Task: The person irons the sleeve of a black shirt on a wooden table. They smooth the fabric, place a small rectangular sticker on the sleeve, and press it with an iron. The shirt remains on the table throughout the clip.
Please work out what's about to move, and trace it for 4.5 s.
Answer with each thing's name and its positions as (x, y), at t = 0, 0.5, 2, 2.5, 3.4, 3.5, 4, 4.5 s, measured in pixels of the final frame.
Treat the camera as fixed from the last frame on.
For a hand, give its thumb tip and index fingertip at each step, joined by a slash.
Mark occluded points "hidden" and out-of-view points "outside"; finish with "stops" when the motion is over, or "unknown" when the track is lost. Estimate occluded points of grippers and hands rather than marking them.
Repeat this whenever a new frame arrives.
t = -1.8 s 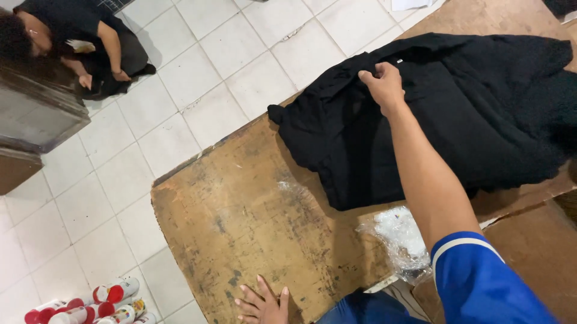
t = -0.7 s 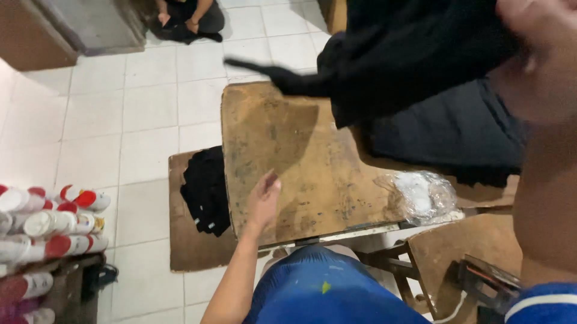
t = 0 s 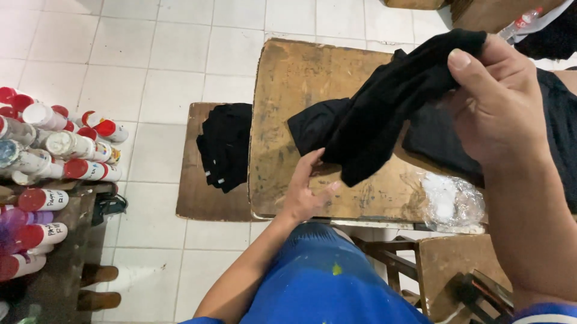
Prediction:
black shirt: (379, 112) (431, 116) (372, 63) (340, 119) (344, 101) stops
left hand: (336, 183)/(324, 150) (361, 163)/(363, 144) (253, 90)/(256, 100) (283, 190)/(280, 199) (282, 153)/(277, 154) (283, 152)/(276, 148) (281, 150)/(278, 147) (278, 149)/(273, 144)
right hand: (454, 55)/(442, 49) (549, 50)/(523, 41) unknown

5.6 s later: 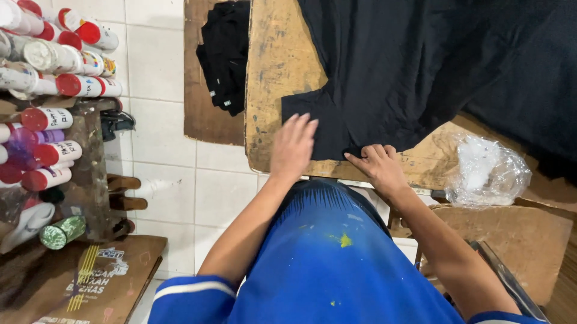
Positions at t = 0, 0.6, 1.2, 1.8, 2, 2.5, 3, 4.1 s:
clothes iron: (503, 276) (503, 276) (503, 276) (503, 276) (503, 276) (503, 276) (467, 256) (296, 126)
left hand: (308, 140)/(311, 121) (323, 132)/(315, 99) (330, 139)/(330, 106) (332, 176)/(350, 153) (330, 181)/(350, 160) (324, 207)/(338, 187) (287, 200)/(283, 181) (284, 155)/(275, 127)
right hand: (364, 160)/(350, 156) (325, 124)/(316, 99) (349, 158)/(349, 137) (370, 199)/(365, 183) (397, 258)/(400, 252) (470, 284)/(474, 290) (473, 243)/(466, 242) (301, 138)/(318, 147)

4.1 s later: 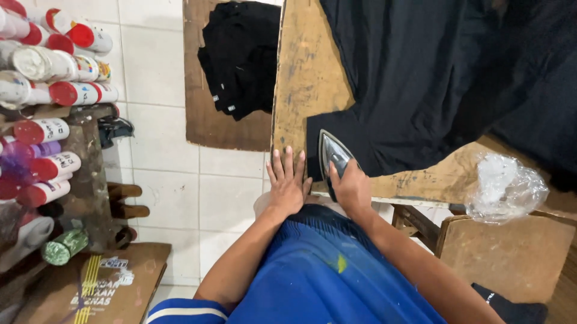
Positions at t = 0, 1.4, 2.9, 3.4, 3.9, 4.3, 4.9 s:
black shirt: (406, 81) (397, 98) (416, 45) outside (522, 84) (487, 78) (542, 70)
clothes iron: (334, 162) (526, 296) (497, 281) stops
left hand: (311, 181)/(303, 154) (309, 179)/(308, 179) (389, 137)/(382, 136) outside (410, 135)/(412, 109) (350, 145)/(348, 134) outside
right hand: (331, 166)/(346, 173) (530, 313)/(523, 297) (519, 108)/(526, 120) unknown

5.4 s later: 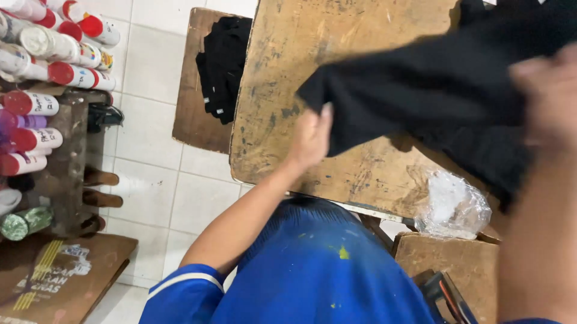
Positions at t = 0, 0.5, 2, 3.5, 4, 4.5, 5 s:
black shirt: (460, 86) (446, 94) (439, 86) (425, 83) (436, 85) (444, 92) (444, 90)
left hand: (332, 110)/(327, 132) (304, 144)/(295, 126) (285, 124)/(273, 107) (297, 155)/(299, 150) (299, 143)/(295, 135) (301, 145)/(295, 141) (299, 148)/(293, 127)
right hand: (492, 76)/(506, 71) (411, 116)/(414, 110) (409, 103)/(423, 75) (369, 92)/(368, 80) (397, 121)/(412, 104) (405, 106)/(419, 114) (420, 101)/(430, 105)

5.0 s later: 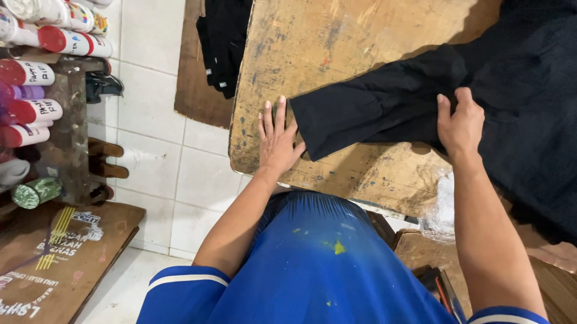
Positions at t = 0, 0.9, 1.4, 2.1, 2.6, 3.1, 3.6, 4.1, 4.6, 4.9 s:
black shirt: (473, 86) (478, 84) (472, 85) (473, 87) (472, 90) (462, 93) (449, 92) (447, 97) (434, 101) (435, 104)
left hand: (303, 142)/(298, 118) (319, 135)/(312, 122) (317, 157)/(313, 159) (352, 103)/(355, 83) (353, 88)/(358, 76) (326, 153)/(330, 111) (312, 157)/(308, 105) (301, 130)/(293, 131) (294, 146)/(298, 139) (316, 155)/(313, 145)
right hand: (443, 97)/(454, 102) (439, 103)/(445, 110) (440, 99)/(447, 105) (412, 129)/(423, 113) (364, 153)/(364, 138) (335, 144)/(341, 115) (314, 153)/(318, 124) (308, 152)/(316, 138) (339, 135)/(341, 133) (317, 148)/(318, 142)

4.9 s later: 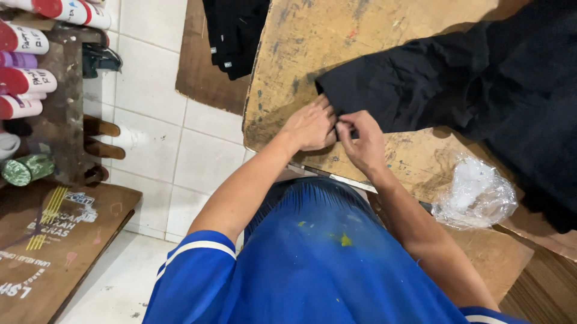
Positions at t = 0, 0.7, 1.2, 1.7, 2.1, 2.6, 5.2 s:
left hand: (338, 133)/(334, 123) (340, 143)/(337, 121) (344, 142)/(343, 114) (323, 147)/(321, 115) (336, 157)/(339, 125) (329, 127)/(321, 75) (377, 132)/(376, 93)
right hand: (341, 124)/(343, 118) (385, 119)/(384, 94) (383, 119)/(379, 95) (355, 121)/(359, 96) (344, 126)/(345, 99) (346, 122)/(357, 89) unknown

